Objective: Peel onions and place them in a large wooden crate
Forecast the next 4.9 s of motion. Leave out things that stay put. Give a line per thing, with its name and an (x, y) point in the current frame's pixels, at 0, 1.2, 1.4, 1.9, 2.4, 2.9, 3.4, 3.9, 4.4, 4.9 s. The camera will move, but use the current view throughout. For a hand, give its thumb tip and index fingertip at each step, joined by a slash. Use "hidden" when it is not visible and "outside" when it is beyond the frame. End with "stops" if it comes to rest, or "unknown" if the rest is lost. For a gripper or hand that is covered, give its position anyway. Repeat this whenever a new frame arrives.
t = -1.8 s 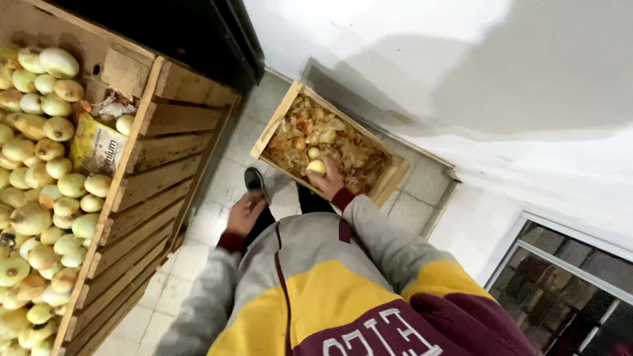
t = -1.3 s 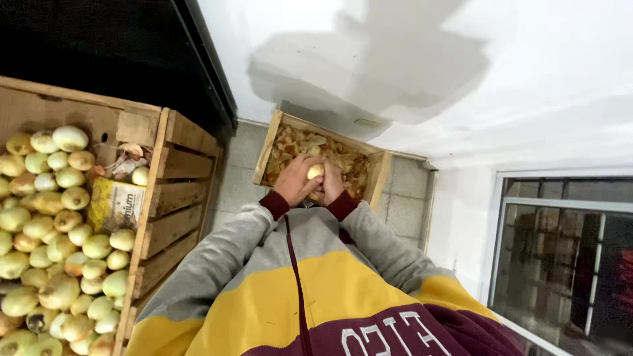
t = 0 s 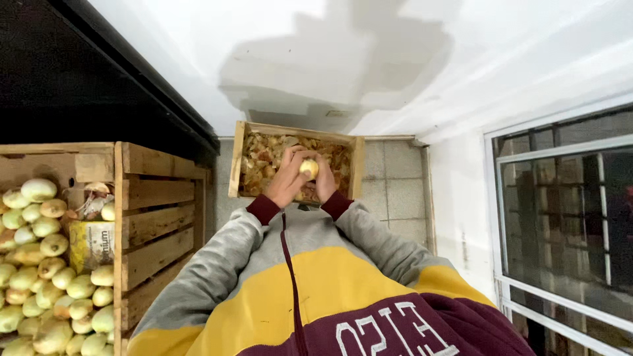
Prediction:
pale yellow onion: (309, 168) (293, 166) (290, 161) (305, 156) (291, 163) (290, 169) (288, 169) (285, 177) (272, 165) (276, 171)
left hand: (309, 167)/(315, 153) (291, 174)/(289, 148) (287, 171)/(286, 157) (284, 157)/(280, 140) (296, 175)/(294, 150) (293, 176)/(296, 154) (282, 181)/(293, 153) (292, 183)/(290, 157) (281, 176)/(275, 153) (284, 179)/(282, 157)
right hand: (318, 149)/(310, 156) (302, 148)/(295, 154) (300, 154)/(291, 157) (305, 152)/(302, 145) (303, 147)/(297, 154) (303, 155)/(289, 161) (277, 187)/(284, 157) (301, 160)/(291, 160) (303, 146)/(300, 153) (285, 163)/(287, 154)

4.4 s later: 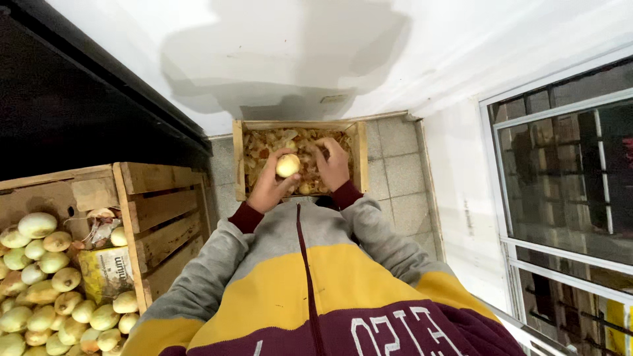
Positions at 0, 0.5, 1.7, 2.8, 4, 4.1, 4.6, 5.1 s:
left hand: (299, 176)/(289, 152) (303, 179)/(296, 155) (302, 182)/(300, 155) (300, 187)/(300, 159) (301, 182)/(294, 151) (303, 182)/(297, 151) stops
right hand: (316, 141)/(313, 148) (300, 161)/(299, 150) (303, 164)/(301, 160) (307, 171)/(304, 165) (298, 169)/(297, 155) (303, 164)/(298, 158) (303, 169)/(300, 162) (305, 162)/(303, 172)

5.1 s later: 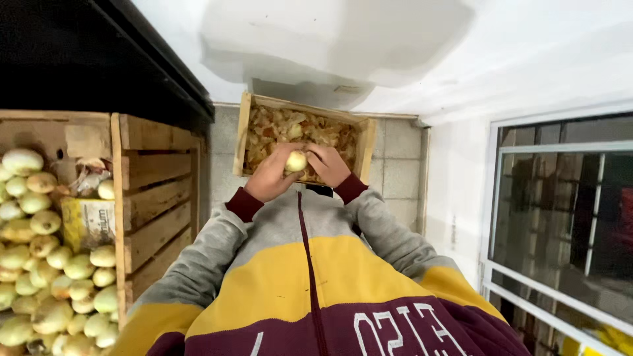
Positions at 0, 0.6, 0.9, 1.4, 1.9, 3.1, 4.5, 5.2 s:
pale yellow onion: (296, 160) (312, 159) (313, 159) (321, 157) (309, 157) (218, 212) (130, 221) hidden
small pale onion: hidden hidden hidden hidden hidden (275, 150) (196, 185) (151, 235)
left hand: (304, 172)/(303, 145) (320, 166)/(318, 141) (326, 168)/(313, 142) (336, 164)/(320, 140) (322, 161)/(304, 145) (238, 214)/(220, 204) (126, 212)/(123, 206) (177, 266)/(188, 269)
right hand: (308, 152)/(304, 161) (323, 150)/(333, 153) (324, 146)/(332, 159) (330, 144)/(338, 155) (334, 141)/(332, 132) (280, 143)/(266, 138) (170, 168)/(170, 189) (140, 232)/(139, 244)

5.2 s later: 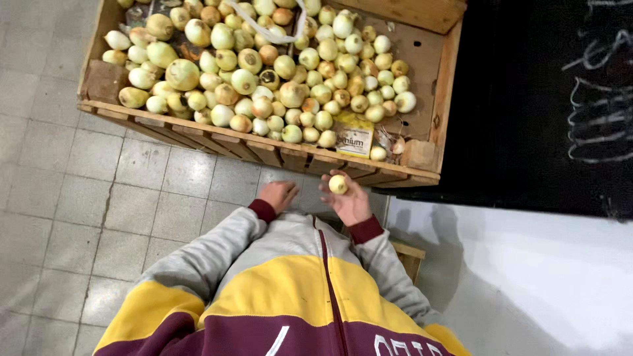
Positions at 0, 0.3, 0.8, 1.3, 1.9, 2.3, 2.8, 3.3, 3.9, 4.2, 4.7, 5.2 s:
small pale onion: (338, 184) (322, 170) (289, 173) (313, 182) (330, 154) (326, 137) (256, 100) (140, 53) hidden hidden hidden hidden
white plastic bag: (267, 22) (267, 22) (267, 22) outside outside outside hidden hidden hidden hidden hidden hidden
left hand: (298, 189)/(290, 193) (215, 212)/(211, 213) (254, 61)/(249, 48) (278, 1)/(265, 3) outside (278, 50)/(278, 53) (258, 107)/(258, 81) (154, 61)/(146, 38) outside outside (250, 187)/(255, 189) (316, 226)/(318, 225)
right hand: (344, 179)/(331, 172) (327, 158)/(316, 155) (286, 155)/(281, 157) (318, 164)/(312, 166) (335, 136)/(327, 136) (326, 123)/(322, 128) (263, 84)/(252, 92) (214, 106)/(208, 115) (257, 139)/(245, 142) (273, 157)/(268, 160) (288, 269)/(290, 270) (279, 302)/(277, 300)

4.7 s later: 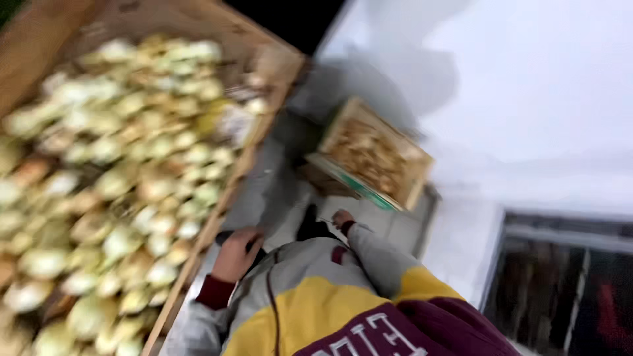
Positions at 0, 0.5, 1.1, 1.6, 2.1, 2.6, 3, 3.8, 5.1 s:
golden-skinned onion: hidden (325, 146) (325, 146) (362, 156) (407, 139) (404, 141) (411, 136) (410, 142) (431, 136)
left hand: (262, 239)/(264, 234) (307, 181)/(305, 180) (350, 149)/(340, 144) (380, 161)/(370, 145) (417, 147)/(418, 129) (428, 148)/(426, 124) (439, 140)/(435, 116) (458, 139)/(463, 115) (457, 135)/(465, 122)
right hand: (331, 217)/(332, 216) (356, 231)/(354, 232) (350, 302)/(348, 306) (388, 198)/(385, 201) (430, 127)/(422, 127) (414, 130)/(401, 127) (424, 127)/(410, 128) (430, 134)/(413, 129) (428, 142)/(435, 123)

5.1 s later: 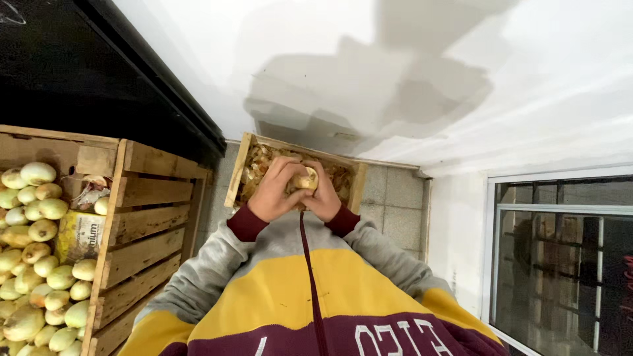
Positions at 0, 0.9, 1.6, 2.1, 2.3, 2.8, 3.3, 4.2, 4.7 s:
golden-skinned onion: (307, 179) (307, 176) (299, 175) (306, 175) (306, 176) (298, 189) (312, 175) (318, 174) (297, 180)
left hand: (310, 187)/(307, 172) (310, 190)/(301, 177) (306, 187)/(296, 176) (308, 183)/(304, 167) (301, 178)/(301, 178) (297, 180)/(295, 177) (297, 178)/(295, 155) (306, 184)/(306, 167) (307, 189)/(307, 164)
right hand: (302, 190)/(304, 165) (307, 192)/(306, 162) (299, 190)/(300, 157) (303, 188)/(311, 161) (300, 185)/(311, 162) (301, 187)/(294, 171) (319, 172)/(313, 154) (304, 179)/(326, 172) (313, 175)/(311, 177)

